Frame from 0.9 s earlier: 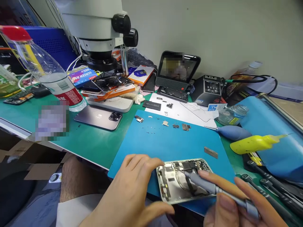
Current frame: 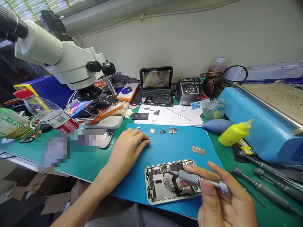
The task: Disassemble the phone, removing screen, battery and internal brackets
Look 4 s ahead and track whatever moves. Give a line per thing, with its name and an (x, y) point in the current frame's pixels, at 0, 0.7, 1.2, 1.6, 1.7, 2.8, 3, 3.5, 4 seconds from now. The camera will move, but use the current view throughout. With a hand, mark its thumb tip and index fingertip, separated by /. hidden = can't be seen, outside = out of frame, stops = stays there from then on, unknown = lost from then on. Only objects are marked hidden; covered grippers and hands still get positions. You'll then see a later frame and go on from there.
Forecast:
opened phone with pale green frame: (172, 182) (172, 182) (172, 182) (175, 183) (176, 186) (179, 203) (186, 202) (185, 198) (186, 196)
gray precision screwdriver: (199, 181) (201, 183) (203, 184) (251, 193) (259, 189) (273, 195) (266, 188) (266, 188) hidden
gray precision screwdriver: (266, 191) (266, 191) (266, 191) hidden hidden hidden (264, 198) (288, 189) (264, 190)
left hand: (147, 141)/(148, 145) (147, 138)/(150, 141) (141, 144)/(143, 147) (148, 203)/(147, 159) (149, 205)/(148, 160) outside/(163, 183) (176, 223)/(171, 181) (156, 205)/(171, 174) (163, 198)/(169, 186)

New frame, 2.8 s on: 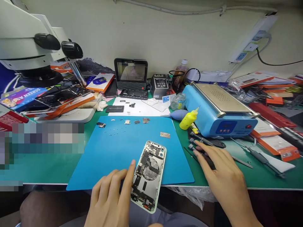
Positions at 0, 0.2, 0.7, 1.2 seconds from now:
opened phone with pale green frame: (149, 176) (154, 174) (153, 171) (154, 170)
gray precision screwdriver: hidden (201, 158) (211, 149) (199, 151)
left hand: (154, 206)/(136, 163) (146, 191)/(142, 159) (129, 183)/(142, 154) (136, 175)/(140, 165)
right hand: (197, 152)/(194, 142) (197, 152)/(192, 145) (205, 148)/(224, 133) (189, 146)/(202, 130)

